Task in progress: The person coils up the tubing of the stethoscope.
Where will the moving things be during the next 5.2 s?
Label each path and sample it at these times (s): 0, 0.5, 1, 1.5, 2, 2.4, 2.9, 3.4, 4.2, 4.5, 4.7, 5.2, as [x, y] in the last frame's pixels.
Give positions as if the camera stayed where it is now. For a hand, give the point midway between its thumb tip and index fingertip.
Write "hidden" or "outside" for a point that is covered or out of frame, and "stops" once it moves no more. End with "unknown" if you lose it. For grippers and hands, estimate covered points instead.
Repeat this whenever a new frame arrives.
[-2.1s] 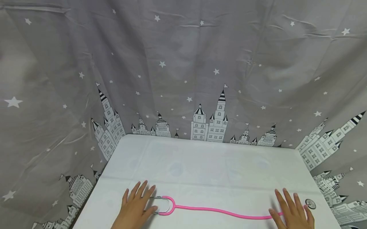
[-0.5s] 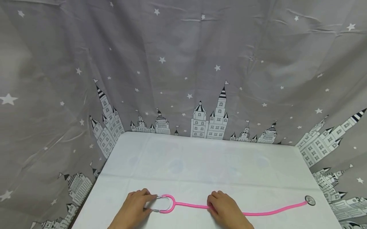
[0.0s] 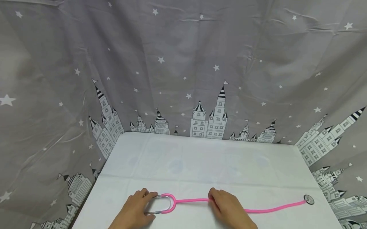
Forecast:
pink stethoscope: [206, 200] [207, 196] [210, 193] [219, 191] [221, 194] [221, 194] [221, 195] [220, 194] [213, 197] [211, 197] stops
left hand: [150, 205] [153, 204] [156, 202] [162, 196] [165, 195] [165, 195] [164, 196] [166, 196] [172, 198] [174, 201] [176, 203] [184, 209]
right hand: [203, 198] [203, 195] [207, 192] [219, 193] [221, 196] [222, 197] [221, 198] [217, 196] [207, 197] [205, 196] stops

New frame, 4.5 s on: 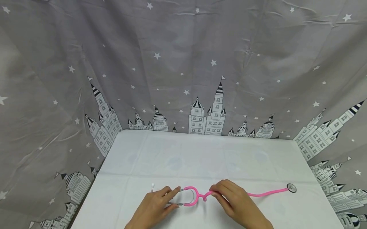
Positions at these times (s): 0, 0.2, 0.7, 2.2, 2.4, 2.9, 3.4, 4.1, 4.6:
pink stethoscope: [209, 193] [208, 194] [208, 195] [207, 198] stops
left hand: [173, 198] [175, 200] [183, 205] [192, 211] [192, 212] [194, 213] [195, 211] [196, 213] [196, 214]

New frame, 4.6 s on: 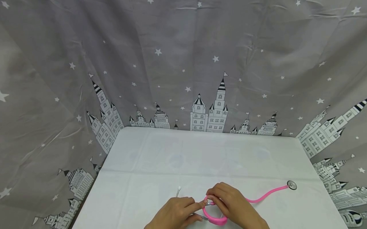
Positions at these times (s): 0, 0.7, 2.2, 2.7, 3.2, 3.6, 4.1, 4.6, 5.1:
pink stethoscope: [208, 198] [210, 196] [214, 194] [214, 194] [214, 194] [214, 194] [213, 197] [210, 195] [205, 191]
left hand: [198, 211] [198, 214] [199, 217] [199, 217] [198, 217] [198, 217] [195, 207] [191, 195] [186, 188]
right hand: [201, 196] [205, 194] [221, 186] [222, 186] [224, 186] [225, 186] [222, 191] [217, 199] [214, 203]

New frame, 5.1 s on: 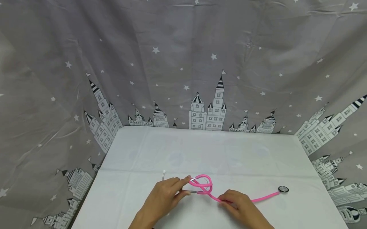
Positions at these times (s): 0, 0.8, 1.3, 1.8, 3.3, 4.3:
pink stethoscope: [204, 190] [199, 190] [199, 192] [198, 192] [205, 200] [210, 204]
left hand: [184, 186] [180, 182] [181, 183] [182, 184] [191, 198] [197, 204]
right hand: [213, 201] [205, 209] [204, 208] [202, 209] [202, 197] [204, 194]

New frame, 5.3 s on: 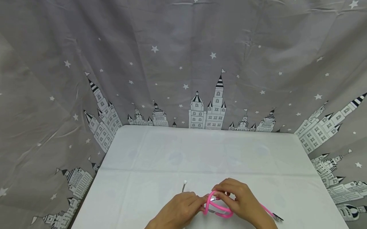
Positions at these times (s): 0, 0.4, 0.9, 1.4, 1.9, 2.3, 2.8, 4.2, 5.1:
pink stethoscope: [214, 204] [215, 205] [216, 206] stops
left hand: [200, 203] [201, 203] [198, 207] [198, 210] [202, 213] [203, 215] [203, 216] [202, 208] [200, 207]
right hand: [207, 192] [207, 192] [207, 193] [209, 193] [210, 195] [215, 190] [221, 185] [229, 179] [236, 178]

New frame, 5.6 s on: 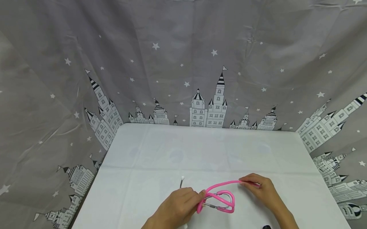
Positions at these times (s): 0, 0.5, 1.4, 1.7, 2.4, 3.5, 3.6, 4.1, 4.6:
pink stethoscope: [215, 197] [207, 181] [196, 176] [197, 178] [205, 188] [218, 200] [219, 201] [223, 207] [224, 210]
left hand: [198, 198] [187, 181] [178, 173] [181, 175] [190, 183] [202, 203] [204, 205] [207, 210] [209, 212]
right hand: [233, 182] [224, 193] [209, 214] [207, 214] [200, 209] [210, 181] stops

